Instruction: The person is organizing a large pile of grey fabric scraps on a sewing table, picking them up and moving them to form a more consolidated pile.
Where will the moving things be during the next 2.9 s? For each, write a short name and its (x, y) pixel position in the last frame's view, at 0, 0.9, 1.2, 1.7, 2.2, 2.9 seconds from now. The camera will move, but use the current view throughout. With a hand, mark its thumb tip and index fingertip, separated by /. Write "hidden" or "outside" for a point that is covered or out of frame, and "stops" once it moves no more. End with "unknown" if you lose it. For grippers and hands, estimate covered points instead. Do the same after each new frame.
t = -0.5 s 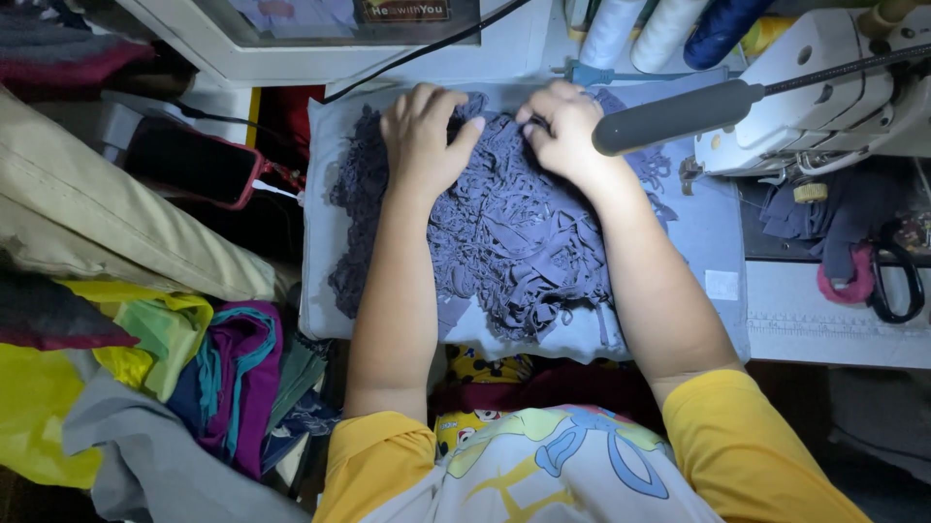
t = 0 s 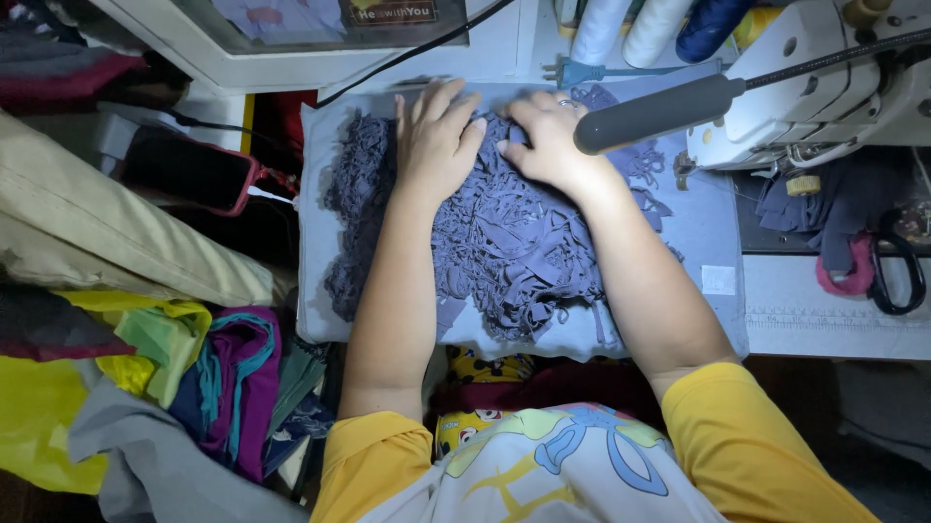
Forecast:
pile of grey fabric scraps: (492, 218) (504, 228) (510, 233) (525, 230) (527, 221) (532, 224)
left hand: (481, 122)/(481, 100) (498, 139)/(491, 114) (550, 111)/(545, 102) (592, 111)/(590, 100) (565, 88)/(569, 76) (535, 226)/(529, 189)
right hand: (504, 143)/(503, 107) (556, 127)/(566, 96) (601, 130)/(600, 105) (624, 117)/(634, 99) (606, 109)/(605, 114) (577, 164)/(559, 128)

